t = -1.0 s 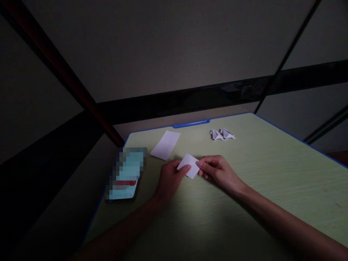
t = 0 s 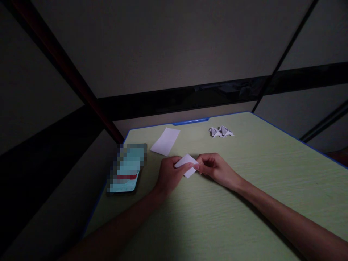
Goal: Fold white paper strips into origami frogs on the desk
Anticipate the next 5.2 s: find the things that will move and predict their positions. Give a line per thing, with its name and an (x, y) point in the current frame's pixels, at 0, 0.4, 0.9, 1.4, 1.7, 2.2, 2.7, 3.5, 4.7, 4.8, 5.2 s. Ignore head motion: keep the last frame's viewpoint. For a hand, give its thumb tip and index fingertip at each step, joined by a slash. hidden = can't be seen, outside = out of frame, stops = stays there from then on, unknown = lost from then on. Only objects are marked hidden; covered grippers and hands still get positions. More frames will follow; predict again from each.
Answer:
creased white origami paper: (188, 165) (190, 163) (194, 174) (191, 175) (193, 167) (190, 163) (191, 164) (198, 172) (199, 162) (196, 160) (195, 159)
left hand: (193, 163)/(189, 168) (186, 155)/(185, 168) (193, 162)/(190, 167) (191, 161)/(186, 171) (189, 158)/(182, 171) (182, 153)/(179, 167) (184, 154)/(177, 168) (193, 161)/(188, 170) (191, 164)/(191, 157) (189, 159)/(188, 156) (187, 157)/(187, 159)
right hand: (193, 167)/(202, 171) (195, 160)/(203, 169) (197, 166)/(209, 175) (193, 170)/(205, 178) (195, 161)/(204, 172) (195, 172)/(200, 174) (197, 170)/(194, 154) (198, 166)/(193, 162) (201, 155)/(208, 157) (200, 155)/(207, 156) (198, 158)/(207, 158)

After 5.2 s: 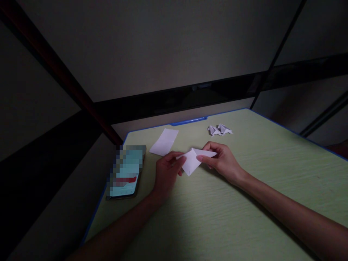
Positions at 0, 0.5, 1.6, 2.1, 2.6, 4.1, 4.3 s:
creased white origami paper: (192, 159) (188, 156) (178, 156) (189, 159) (202, 161) (195, 173) (196, 170)
left hand: (185, 157)/(184, 160) (180, 152)/(179, 160) (179, 154)/(181, 160) (187, 159)/(185, 169) (194, 167)/(193, 168) (184, 154)/(187, 156) (188, 159)/(188, 158)
right hand: (196, 158)/(204, 157) (199, 152)/(200, 151) (194, 159)/(198, 155) (195, 158)/(204, 169) (205, 146)/(208, 155) (196, 155)/(203, 164) (197, 152)/(203, 160)

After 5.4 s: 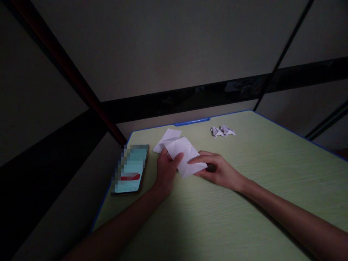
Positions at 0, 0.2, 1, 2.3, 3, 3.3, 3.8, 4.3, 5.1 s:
creased white origami paper: (185, 155) (187, 156) (186, 154) (189, 155) (190, 157) (188, 154) (188, 156) (199, 171) (201, 170)
left hand: (185, 153)/(178, 148) (187, 155)/(180, 149) (188, 156)/(182, 149) (194, 159)/(188, 151) (189, 156)/(186, 153) (190, 157)/(185, 151) (184, 153)/(182, 150) (198, 165)/(196, 154) (195, 164)/(198, 158)
right hand: (195, 174)/(187, 166) (197, 171)/(188, 167) (197, 171)/(192, 167) (197, 166)/(198, 167) (197, 175)/(196, 174) (197, 164)/(196, 165) (198, 175)/(197, 172) (204, 155)/(204, 138) (203, 153)/(206, 151)

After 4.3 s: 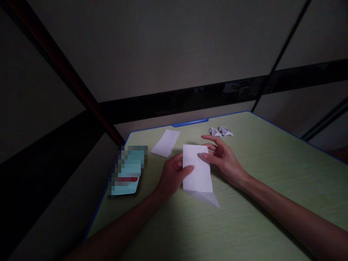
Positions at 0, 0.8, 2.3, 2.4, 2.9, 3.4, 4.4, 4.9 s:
creased white origami paper: (197, 173) (200, 172) (201, 178) (202, 179) (204, 179) (199, 174) (200, 178) (203, 179)
left hand: (197, 167)/(194, 155) (193, 165)/(196, 159) (199, 169)/(193, 175) (199, 171)/(194, 175) (198, 168)/(195, 175) (192, 166)/(194, 167) (195, 165)/(193, 174) (198, 168)/(195, 177)
right hand: (203, 157)/(203, 140) (202, 155)/(204, 152) (195, 164)/(197, 163) (195, 163)/(197, 163) (200, 163)/(193, 155) (208, 162)/(198, 161) (201, 158)/(197, 157) (199, 161)/(204, 168)

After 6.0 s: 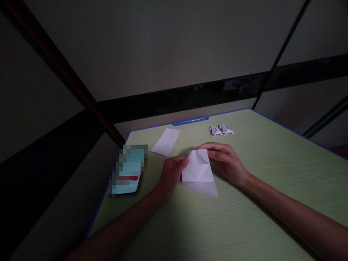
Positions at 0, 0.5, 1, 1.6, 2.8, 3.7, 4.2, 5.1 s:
creased white origami paper: (198, 172) (204, 175) (205, 179) (203, 181) (204, 177) (207, 187) (204, 182) (199, 160)
left hand: (191, 159)/(189, 169) (197, 163)/(192, 176) (196, 164)/(195, 174) (198, 165)/(196, 171) (196, 163)/(191, 173) (200, 172)/(195, 180) (195, 164)/(193, 175) (193, 163)/(187, 165)
right hand: (208, 154)/(200, 150) (201, 161)/(199, 158) (201, 166)/(200, 166) (199, 165)/(200, 164) (195, 161)/(200, 165) (197, 167)/(201, 172) (195, 160)/(196, 164) (200, 158)/(203, 140)

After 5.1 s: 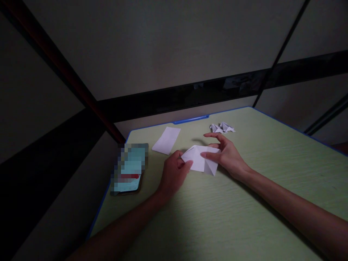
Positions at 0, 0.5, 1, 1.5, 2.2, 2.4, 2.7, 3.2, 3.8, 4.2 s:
creased white origami paper: (200, 158) (195, 152) (198, 157) (199, 159) (203, 166) (201, 169) (198, 167) (199, 169) (200, 165) (199, 164)
left hand: (194, 161)/(188, 163) (184, 153)/(182, 156) (188, 155)/(190, 160) (187, 157)/(191, 153) (195, 161)/(194, 158) (197, 163)/(197, 166) (193, 161)/(194, 164) (192, 157)/(197, 165) (194, 162)/(196, 158) (192, 162)/(195, 152)
right hand: (201, 155)/(204, 137) (198, 161)/(199, 143) (200, 154)/(201, 159) (200, 155)/(197, 153) (205, 159)/(204, 160) (203, 162)/(203, 161) (199, 162)/(197, 155) (195, 166)/(198, 160) (203, 161)/(197, 160) (202, 162)/(196, 156)

